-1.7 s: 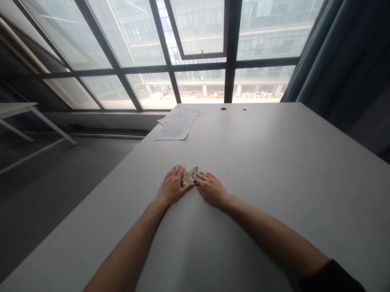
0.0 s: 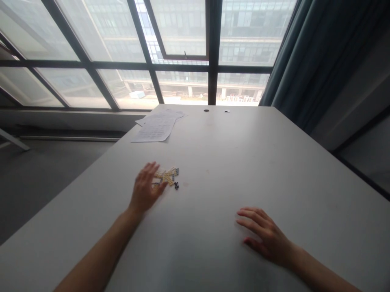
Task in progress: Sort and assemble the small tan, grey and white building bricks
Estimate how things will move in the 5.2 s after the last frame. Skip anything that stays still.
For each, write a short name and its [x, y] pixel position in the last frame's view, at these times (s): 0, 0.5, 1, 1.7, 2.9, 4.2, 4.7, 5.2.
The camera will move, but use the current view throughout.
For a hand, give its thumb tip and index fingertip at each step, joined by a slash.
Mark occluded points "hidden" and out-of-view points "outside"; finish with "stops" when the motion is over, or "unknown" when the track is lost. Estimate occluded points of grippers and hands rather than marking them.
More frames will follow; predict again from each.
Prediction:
pile of small building bricks: [167, 177] [193, 179] [206, 184] [221, 181] [216, 178] stops
left hand: [167, 183]/[161, 166] [198, 178]/[199, 167] [194, 203]/[195, 172] [219, 190]/[221, 169] [205, 173]/[208, 169] [212, 202]/[215, 201] [212, 200]/[213, 200] [211, 202]/[212, 201]
right hand: [245, 241]/[237, 224] [217, 218]/[222, 184] [213, 206]/[217, 176] [219, 198]/[222, 172] [222, 191]/[223, 173] [219, 198]/[219, 209] [220, 203]/[218, 202] [222, 203]/[220, 202]

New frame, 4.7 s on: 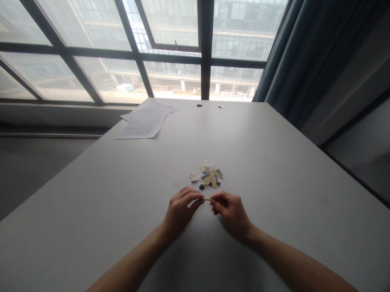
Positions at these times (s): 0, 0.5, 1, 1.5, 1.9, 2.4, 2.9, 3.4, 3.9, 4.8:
narrow tan plate: [207, 200] [207, 200] [210, 200] [209, 206] [210, 205] [207, 204] [200, 198] [188, 204] stops
narrow tan plate: hidden hidden hidden hidden hidden hidden hidden hidden [208, 171] [197, 205]
left hand: [203, 201]/[204, 201] [202, 202]/[203, 202] [205, 208]/[205, 207] [209, 216]/[209, 214] [213, 220]/[209, 198] [212, 215]/[210, 197] [202, 208]/[200, 192] [191, 213]/[190, 194] [189, 211]/[190, 196] [191, 208]/[194, 206]
right hand: [211, 203]/[210, 202] [213, 203]/[212, 202] [214, 200]/[214, 194] [211, 205]/[212, 196] [210, 208]/[215, 201] [207, 211]/[207, 207] [209, 207]/[207, 198] [215, 176]/[213, 174] [210, 172]/[210, 173] [200, 206]/[200, 204]

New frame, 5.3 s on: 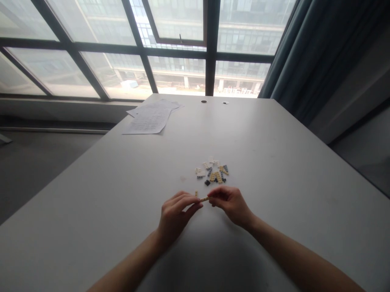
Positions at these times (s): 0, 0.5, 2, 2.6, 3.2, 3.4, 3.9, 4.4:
left hand: [201, 205]/[200, 203] [202, 208]/[202, 207] [194, 206]/[197, 191] [196, 206]/[197, 192] [196, 207]/[197, 191] stops
right hand: [209, 202]/[209, 197] [211, 192]/[213, 205] [204, 206]/[203, 195] [202, 203]/[199, 194] [203, 203]/[201, 194] [212, 201]/[209, 193] [227, 179]/[223, 172] [219, 180]/[216, 172]

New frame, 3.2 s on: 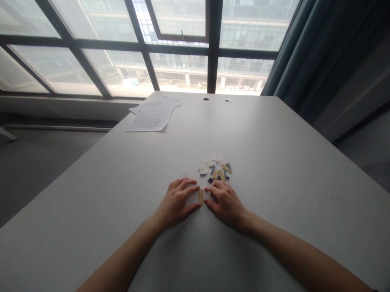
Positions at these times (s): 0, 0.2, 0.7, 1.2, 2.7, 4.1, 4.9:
long wide tan plate: hidden hidden [222, 175] [222, 173] [218, 190] [216, 197] [201, 197]
left hand: [199, 204]/[200, 188] [200, 205]/[200, 186] [200, 201]/[199, 186] [198, 200]/[199, 187] [212, 194]/[213, 191] [214, 195]/[216, 189] [194, 191]/[193, 182]
right hand: [206, 200]/[204, 192] [215, 199]/[212, 190] [230, 177]/[226, 170] [222, 178]/[219, 170] [225, 195]/[222, 190] [216, 209]/[215, 211] [216, 209]/[213, 207]

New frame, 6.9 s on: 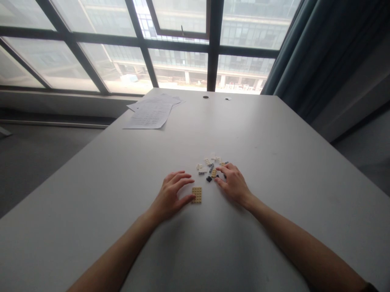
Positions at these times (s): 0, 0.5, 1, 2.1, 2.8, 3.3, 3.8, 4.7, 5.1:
small square tan plate: [223, 165] [223, 165] [223, 165] [225, 167] [212, 193] [211, 198] [235, 179] hidden hidden
medium tan plate: [214, 173] [214, 173] [214, 173] [214, 173] [214, 173] [214, 173] [214, 173] [213, 171] [222, 177]
left hand: [194, 195]/[194, 183] [192, 192]/[193, 183] [191, 191]/[193, 183] [191, 188]/[193, 184] [208, 196]/[209, 192] [209, 199]/[211, 199] [195, 188]/[198, 187] [197, 190]/[199, 189] [198, 191]/[201, 190]
right hand: [217, 177]/[216, 169] [229, 169]/[225, 164] [229, 169]/[227, 169] [226, 168]/[223, 165] [216, 195]/[213, 195] [210, 203]/[213, 198] [236, 178]/[233, 177] [214, 175]/[213, 168] [226, 173]/[218, 179]

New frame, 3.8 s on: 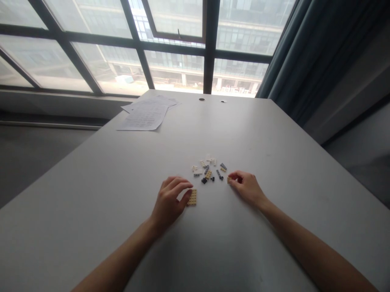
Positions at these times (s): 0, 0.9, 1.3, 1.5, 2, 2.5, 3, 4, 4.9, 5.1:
narrow tan plate: [189, 197] [189, 197] [189, 197] [189, 197] [189, 197] [197, 193] [197, 194] hidden hidden [197, 194]
narrow tan plate: [191, 197] [191, 197] [191, 197] [191, 197] [190, 197] [199, 193] [199, 194] hidden hidden [199, 194]
long wide tan plate: [194, 197] [194, 197] [194, 197] [194, 197] [194, 197] [203, 193] [203, 194] hidden hidden [202, 194]
medium tan plate: [208, 174] [207, 172] [215, 178] [217, 181] [222, 187] [221, 185] [220, 186] [216, 193] [216, 193] [213, 193]
left hand: [189, 190]/[192, 189] [191, 192]/[193, 191] [193, 193]/[195, 192] [191, 197]/[192, 185] [195, 206]/[196, 187] [204, 200]/[205, 185] [205, 204]/[206, 183] [211, 197]/[210, 199] [205, 190]/[209, 186] [197, 186]/[203, 185]
right hand: [230, 180]/[228, 178] [209, 177]/[208, 170] [220, 175]/[212, 181] [221, 178]/[214, 183] [224, 189]/[219, 188] [224, 192]/[220, 181] [224, 187]/[217, 189] [216, 198]/[220, 191] [215, 202]/[215, 189] [214, 200]/[213, 188]

